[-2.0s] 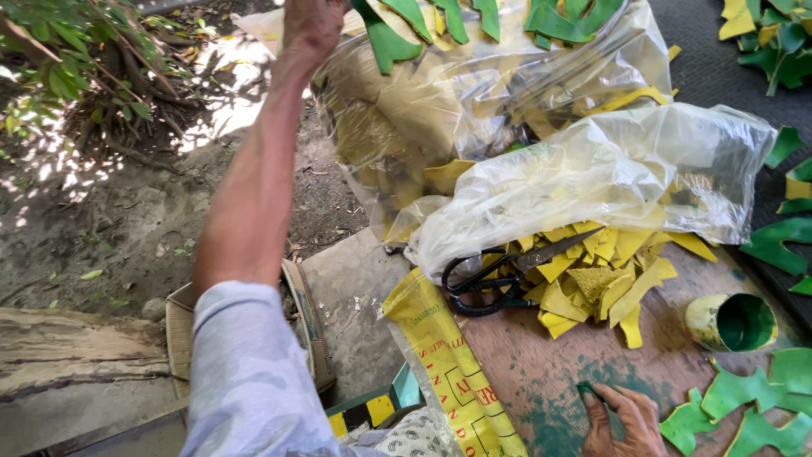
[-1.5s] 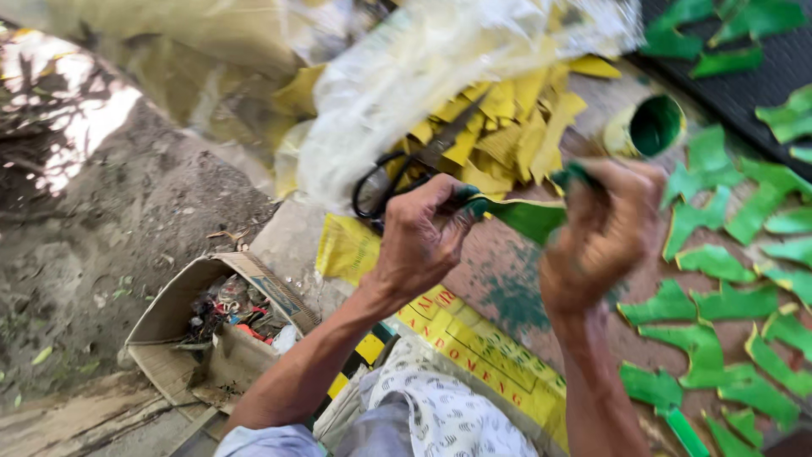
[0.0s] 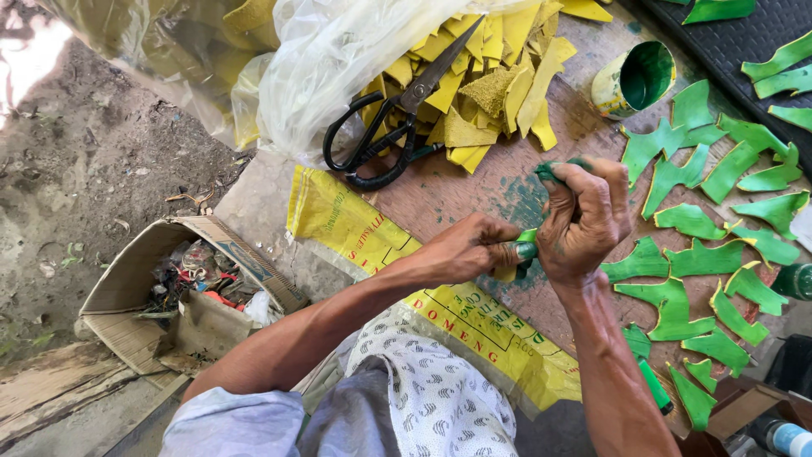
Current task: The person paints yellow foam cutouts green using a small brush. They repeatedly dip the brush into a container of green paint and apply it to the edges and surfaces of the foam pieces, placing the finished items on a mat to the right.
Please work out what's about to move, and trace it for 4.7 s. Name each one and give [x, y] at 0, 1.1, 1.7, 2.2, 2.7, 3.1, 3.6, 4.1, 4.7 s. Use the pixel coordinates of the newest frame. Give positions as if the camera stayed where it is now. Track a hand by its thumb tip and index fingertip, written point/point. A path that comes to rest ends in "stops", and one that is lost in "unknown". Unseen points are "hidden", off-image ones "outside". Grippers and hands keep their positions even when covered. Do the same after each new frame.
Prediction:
small green paint-soaked sponge: [548, 171] [538, 185] [542, 220] [525, 266] [517, 266] [522, 260] [520, 258] [527, 261] [583, 215]
green forked foam cutout: [525, 241] [524, 244] [534, 210] [536, 214] [538, 214] [537, 213] [537, 215] stops
left hand: [526, 259]/[519, 267] [498, 254]/[507, 249] [496, 254]/[500, 231] [478, 248]/[491, 234] [478, 245]/[489, 227] [474, 247]/[488, 226] [468, 245]/[486, 220] [497, 276]/[495, 231] [492, 273]/[493, 233]
right hand: [546, 169]/[558, 166] [538, 182]/[544, 179] [545, 218]/[550, 214] [506, 260]/[511, 251] [502, 256]/[505, 249] [503, 253]/[508, 246] [503, 248]/[510, 244] [511, 258]/[519, 250] [570, 209]/[580, 210]

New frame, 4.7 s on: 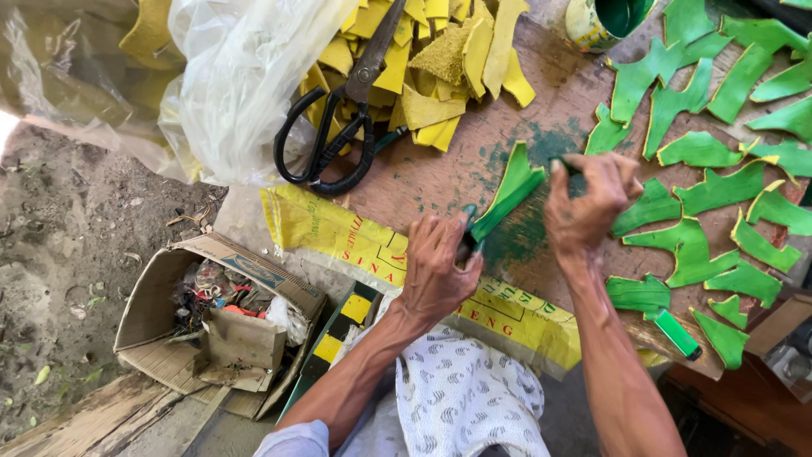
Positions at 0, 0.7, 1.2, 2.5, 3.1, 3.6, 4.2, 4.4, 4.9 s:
small green paint-soaked sponge: [567, 171] [560, 179] [499, 234] [544, 198] [530, 227] [509, 214] [546, 197] [514, 237] [564, 201]
green forked foam cutout: [510, 188] [513, 198] [502, 203] [498, 204] [492, 190] [494, 186] [499, 187] [493, 187] [500, 179]
left hand: [475, 252]/[467, 211] [475, 256]/[462, 213] [453, 251]/[449, 202] [454, 252]/[446, 206] [454, 254]/[447, 208] [456, 253]/[447, 204] [460, 253]/[443, 200] [467, 251]/[451, 203] [465, 247]/[452, 196]
right hand: [553, 167]/[563, 166] [545, 174]/[553, 176] [490, 224]/[496, 221] [520, 185]/[524, 188] [515, 212]/[522, 207] [485, 220]/[488, 213] [523, 194]/[531, 191] [494, 228]/[502, 221] [491, 205]/[498, 201]

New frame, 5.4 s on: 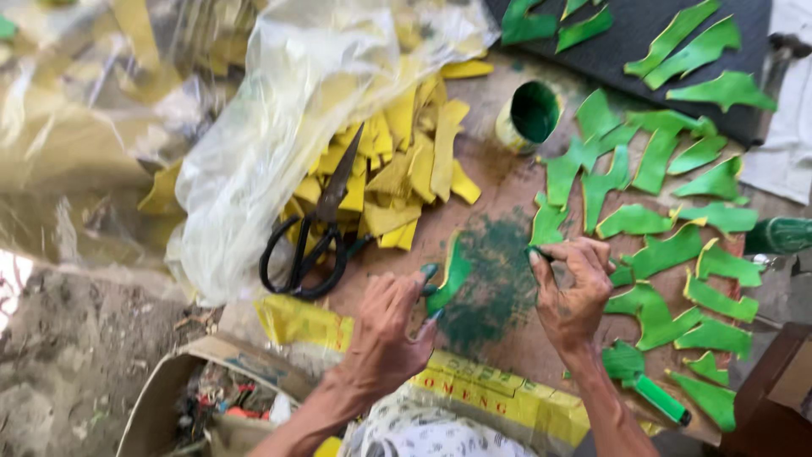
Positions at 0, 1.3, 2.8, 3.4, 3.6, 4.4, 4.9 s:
small green paint-soaked sponge: [539, 254] [605, 178] [515, 238] [504, 184] [499, 192] [490, 206] [494, 220]
green forked foam cutout: [449, 274] outside hidden hidden hidden hidden hidden
green flared foam cutout: hidden hidden hidden [482, 278] [484, 286] [483, 302] [488, 311]
left hand: [434, 316]/[429, 269] outside unknown
right hand: [533, 254]/[544, 250] [603, 182]/[618, 171] [518, 237]/[521, 228] [503, 178]/[510, 179] [500, 188]/[506, 188] [488, 204]/[495, 201] [493, 216]/[500, 215]

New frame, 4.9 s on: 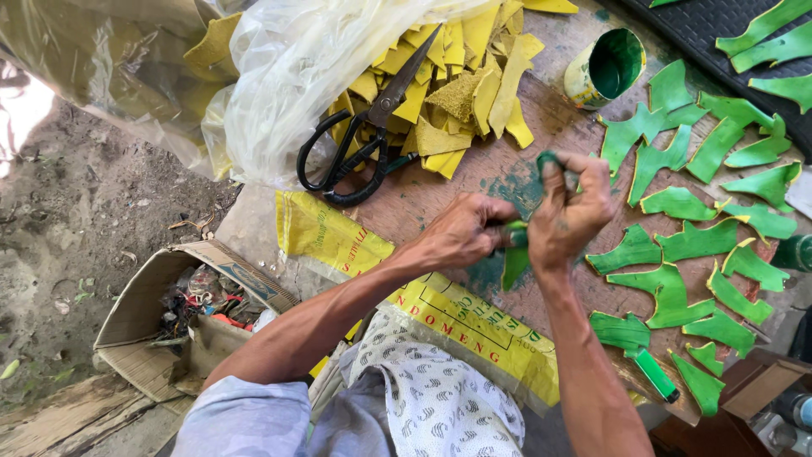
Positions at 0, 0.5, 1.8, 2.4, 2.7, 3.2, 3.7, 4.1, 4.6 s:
small green paint-soaked sponge: [548, 163] [572, 177] [504, 239] [512, 225] [520, 241] [541, 238] [518, 248] [546, 208] [548, 210]
green flared foam cutout: [515, 258] [505, 214] [505, 205] [506, 202] [507, 219] stops
left hand: [513, 239]/[512, 231] [495, 180]/[506, 172] [460, 258]/[467, 204] [488, 255]/[480, 209] [483, 265]/[473, 224] [484, 264]/[474, 235] [479, 269]/[470, 236] [480, 269]/[471, 250] [478, 264]/[469, 246]
right hand: [549, 157]/[556, 158] [569, 172]/[573, 173] [494, 238]/[496, 230] [503, 219]/[509, 214] [508, 236]/[515, 231] [528, 225]/[535, 225] [507, 236]/[512, 229] [526, 208]/[531, 207] [525, 201]/[532, 201]

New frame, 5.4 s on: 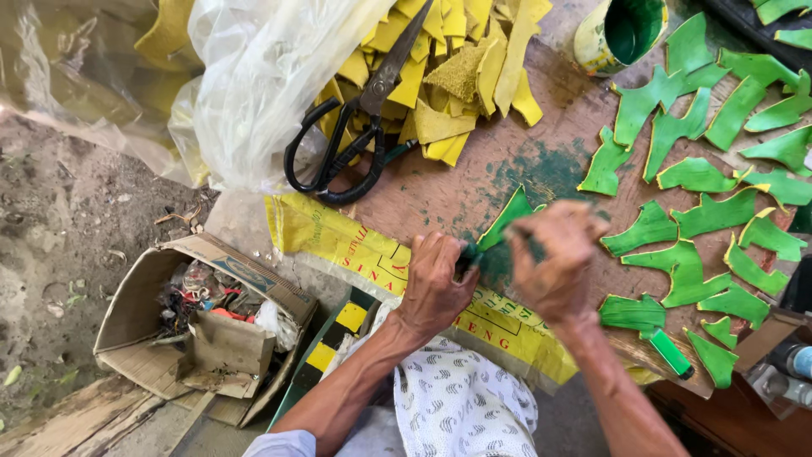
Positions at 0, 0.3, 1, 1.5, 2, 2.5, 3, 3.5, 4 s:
small green paint-soaked sponge: [524, 240] [558, 180] [506, 250] [523, 254] [524, 244] [574, 225] [632, 203] [727, 145] [753, 100]
green flared foam cutout: [507, 216] [509, 223] [510, 230] [513, 229] [519, 227] [524, 218] [613, 230] [757, 16] hidden
left hand: [476, 262]/[466, 249] [472, 265]/[464, 252] [459, 265]/[460, 239] [476, 269]/[469, 238] [477, 268]/[469, 247] [479, 268]/[470, 254] [503, 256]/[509, 238] outside outside
right hand: [513, 222]/[515, 223] [540, 173]/[545, 174] [491, 244]/[497, 239] [507, 244]/[513, 238] [524, 221]/[532, 223] [502, 226]/[503, 227] [629, 201]/[645, 197] [726, 145]/[746, 140] [748, 103]/[764, 99]

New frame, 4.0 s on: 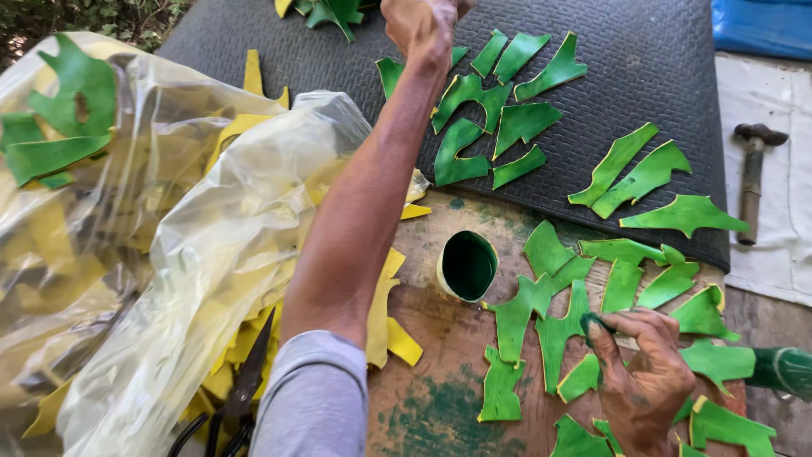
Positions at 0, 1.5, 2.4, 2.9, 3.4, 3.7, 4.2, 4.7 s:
small green paint-soaked sponge: [591, 324] [513, 396] outside outside outside outside outside outside
left hand: [458, 11]/[448, 9] [85, 238]/[50, 206] outside outside outside outside outside outside
right hand: [589, 327]/[601, 321] [512, 399]/[520, 398] outside outside outside outside outside outside

